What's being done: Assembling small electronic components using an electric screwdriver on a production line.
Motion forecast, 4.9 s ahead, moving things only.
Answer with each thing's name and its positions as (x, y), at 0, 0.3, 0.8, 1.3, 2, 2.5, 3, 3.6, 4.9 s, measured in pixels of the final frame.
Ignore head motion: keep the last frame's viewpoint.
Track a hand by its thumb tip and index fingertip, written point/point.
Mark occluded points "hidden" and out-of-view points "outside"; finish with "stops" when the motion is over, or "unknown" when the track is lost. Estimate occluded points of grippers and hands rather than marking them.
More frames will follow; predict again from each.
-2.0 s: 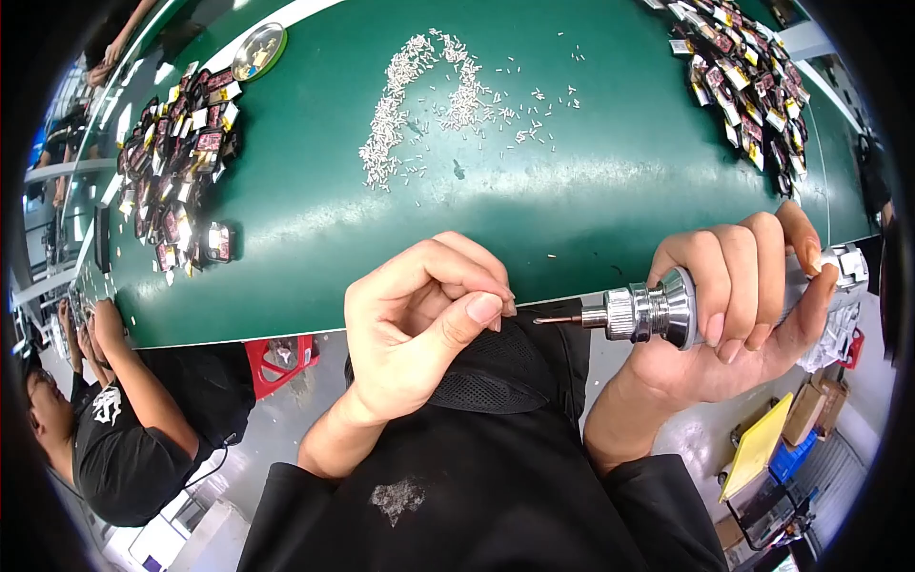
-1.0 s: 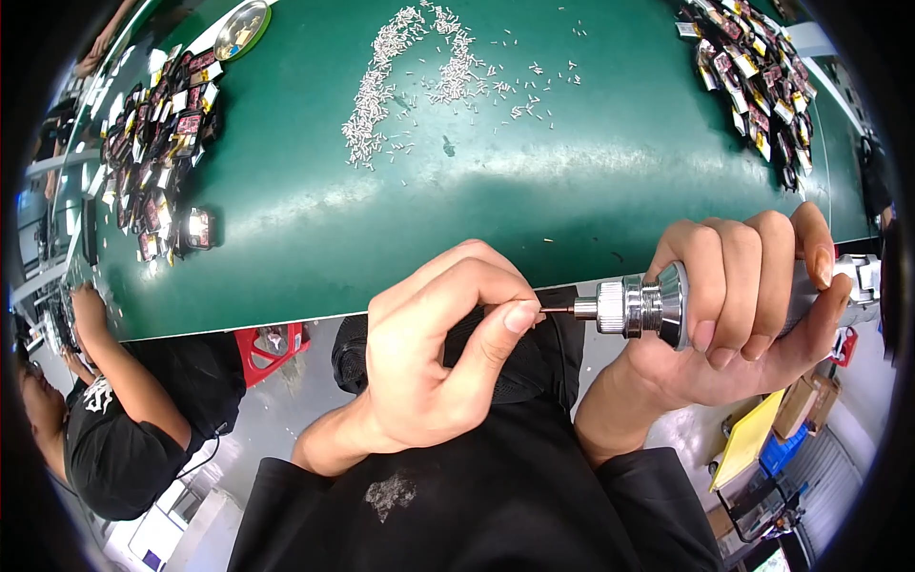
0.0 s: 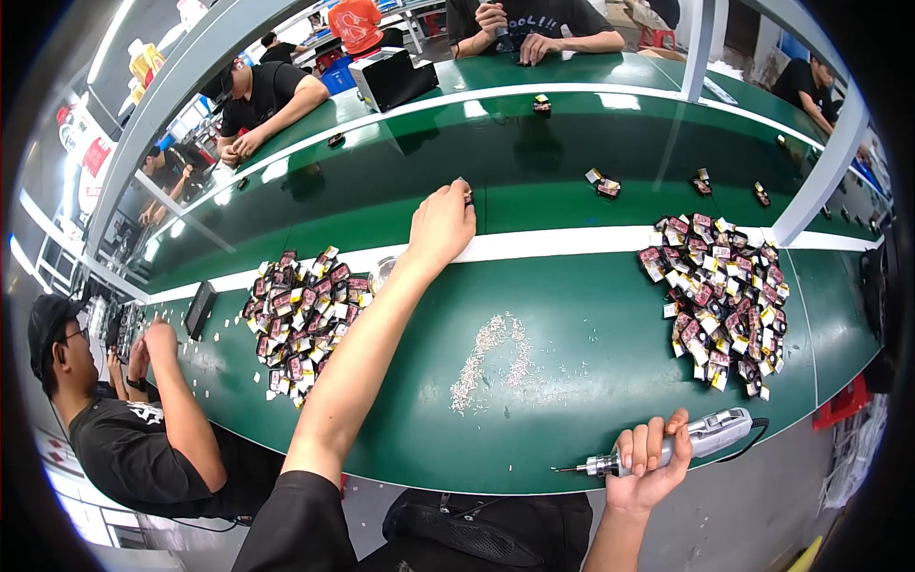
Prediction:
silver electric screwdriver: (669, 445) (668, 443) (669, 465) (644, 497) (637, 494) (684, 476) (671, 462) (667, 452) (664, 458)
small black electronic module with battery: (467, 194) (454, 196) (580, 387) (599, 459) (604, 461) (598, 466) (595, 468) (590, 468) hidden
left hand: (467, 207)/(462, 189) (454, 207)/(441, 179) (542, 397)/(579, 369) (562, 472)/(596, 447) (565, 476)/(591, 456) (548, 486)/(585, 459) (550, 489)/(582, 463) (557, 494)/(576, 464) (434, 405)/(438, 400)
right hand: (688, 423)/(674, 428) (684, 422)/(671, 428) (686, 449)/(670, 455) (646, 494)/(634, 496) (623, 487)/(619, 484) (748, 460)/(716, 464) (728, 440)/(694, 449) (679, 449)/(674, 447) (689, 434)/(676, 440)

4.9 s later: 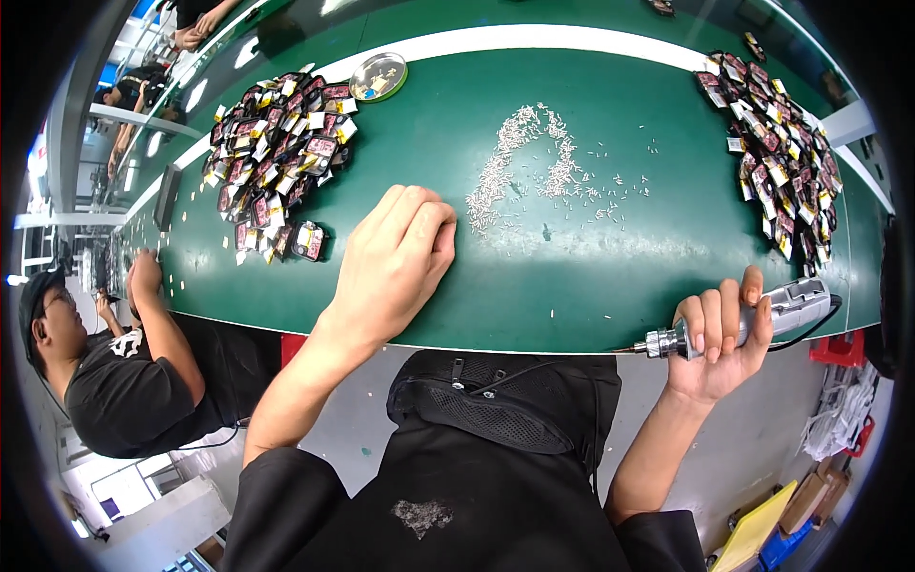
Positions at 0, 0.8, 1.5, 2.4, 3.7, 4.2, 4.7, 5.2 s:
silver electric screwdriver: (741, 322) (732, 372) (717, 370) (734, 309) (708, 369) (716, 364) (775, 324) (765, 309)
small black electronic module with battery: outside outside outside outside (695, 307) (681, 309) (670, 309) (669, 312)
left hand: (441, 227)/(448, 217) (558, 351)/(567, 360) (575, 360)/(569, 375) (423, 14)/(419, 4) (625, 323)/(655, 301) (609, 341)/(651, 306) stops
right hand: (770, 297)/(755, 300) (825, 354)/(808, 346) (809, 350)/(787, 340) (760, 285)/(747, 286) (691, 357)/(686, 353) (708, 365)/(699, 359) (845, 325)/(821, 305) (823, 317)/(786, 306)

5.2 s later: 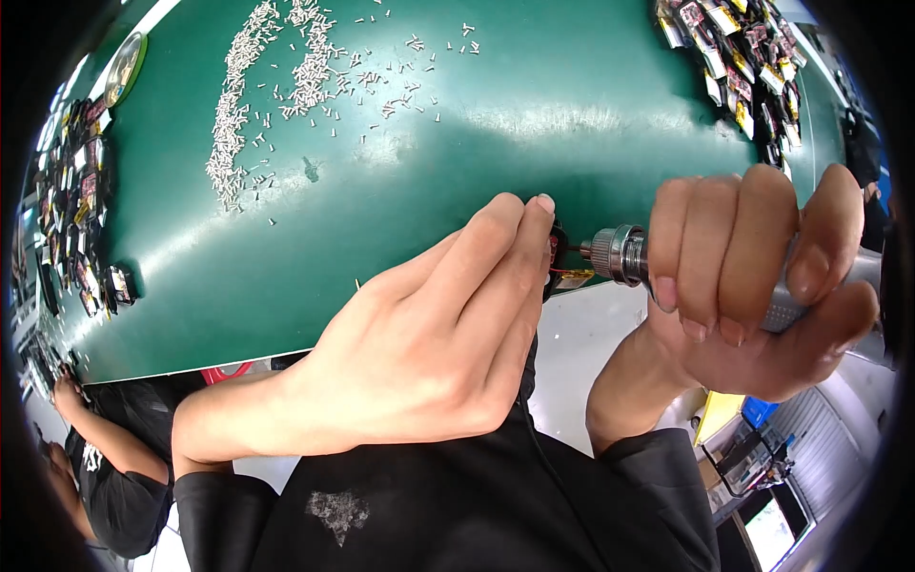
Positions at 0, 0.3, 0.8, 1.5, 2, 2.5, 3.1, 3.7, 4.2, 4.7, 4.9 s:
silver electric screwdriver: (758, 272) (811, 275) (757, 260) (688, 237) (699, 250) (702, 277) (705, 326) (694, 238) (688, 216) (686, 221) (699, 238)
right hand: (868, 325)/(805, 281) (848, 286)/(791, 235) (808, 246)/(777, 230) (741, 199)/(714, 201) (754, 206)/(731, 208) unknown

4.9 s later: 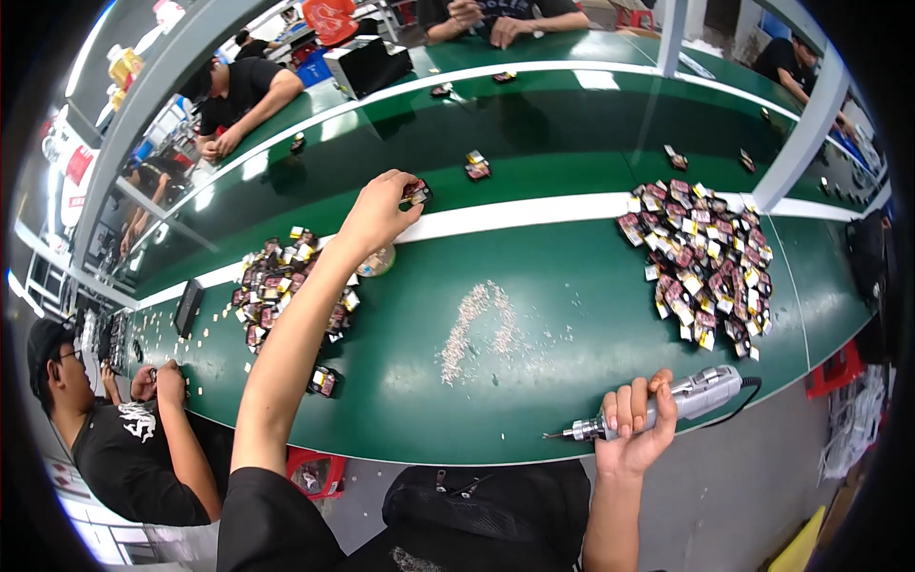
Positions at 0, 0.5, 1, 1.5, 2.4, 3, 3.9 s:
silver electric screwdriver: (658, 405) (647, 448) (625, 450) (658, 448) (657, 398) (648, 401) (670, 399)
small black electronic module with battery: (416, 194) (576, 408) (585, 420) (580, 428) (584, 432) (589, 428) (240, 282)
left hand: (414, 208)/(413, 184) (546, 420)/(574, 394) (550, 436)/(575, 411) (541, 445)/(570, 416) (536, 446)/(566, 417) (548, 443)/(574, 417) (268, 298)/(263, 265)
right hand: (667, 383)/(659, 386) (652, 437)/(645, 437) (614, 440)/(608, 438) (676, 439)/(663, 435) (709, 366)/(674, 375) (685, 375)/(655, 386) (677, 380)/(668, 386)

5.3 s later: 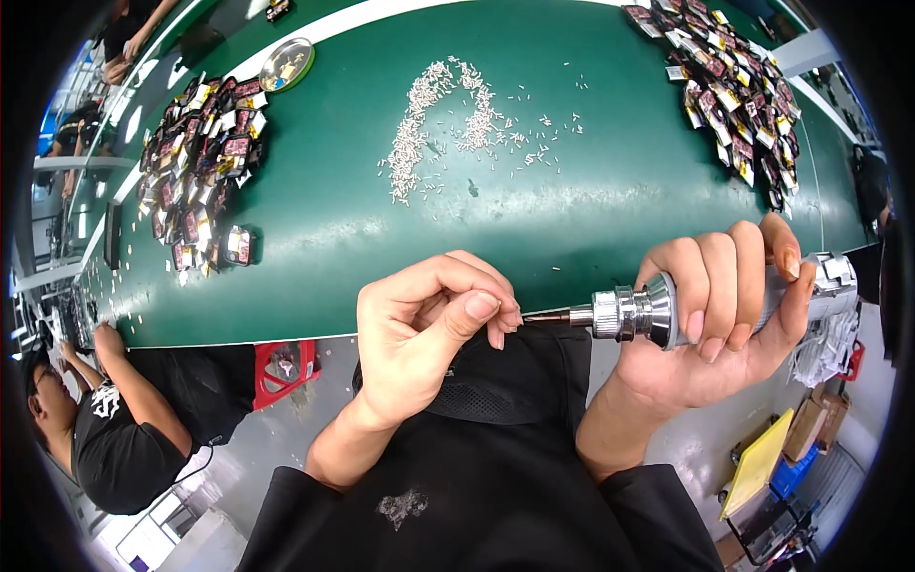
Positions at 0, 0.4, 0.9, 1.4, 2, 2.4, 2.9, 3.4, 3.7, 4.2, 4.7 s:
silver electric screwdriver: (722, 303) (712, 315) (725, 258) (710, 258) (717, 261) (720, 294) (698, 322) (693, 313) (765, 301) (735, 261) (752, 242)
small black electronic module with battery: (279, 9) (279, 9) (279, 9) (248, 23) (284, 8) (619, 214) (632, 235) (630, 266) (630, 267) (624, 266) (610, 263)
left hand: (493, 293)/(499, 304) (516, 315)/(521, 327) (397, 188)/(405, 156) (255, 32)/(246, 28) (297, 30)/outside (556, 258)/(612, 223) (572, 254)/(607, 224) (569, 288)/(602, 258) (560, 296)/(598, 261) (561, 303)/(598, 263) (565, 303)/(594, 260)
right hand: (812, 269)/(790, 269) (801, 279)/(775, 276) (779, 226)/(765, 224) (732, 227)/(719, 237) (737, 231)/(722, 239) (748, 268)/(732, 274) (709, 303)/(693, 309) (691, 303)/(678, 306) (836, 293)/(809, 279) (814, 242)/(773, 235) (772, 245)/(742, 242)

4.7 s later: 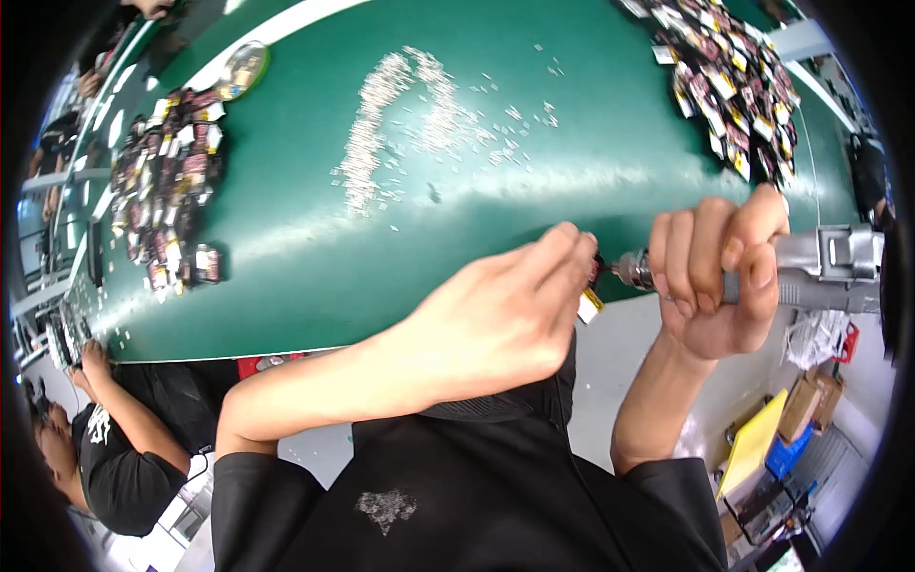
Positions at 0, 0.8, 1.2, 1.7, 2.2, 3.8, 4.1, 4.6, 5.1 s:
silver electric screwdriver: (751, 269) (707, 262) (703, 265) (719, 280) (712, 332) (716, 273) (715, 269) (723, 255) (712, 262)
small black electronic module with battery: outside outside outside outside outside outside outside (252, 2) outside
left hand: (545, 312)/(576, 267) (270, 198)/(261, 162) (330, 179)/(330, 165) (392, 231)/(389, 219) (467, 321)/(481, 331) (494, 281)/(510, 259) (228, 15)/(229, 20) (241, 31)/(234, 3) (284, 27)/outside
right hand: (773, 277)/(739, 266) (734, 234)/(712, 233) (733, 236)/(712, 239) (746, 247)/(726, 252) (822, 304)/(793, 300) (746, 252)/(729, 256) (743, 240)/(729, 240) (698, 230)/(691, 229) (702, 234)/(689, 242)

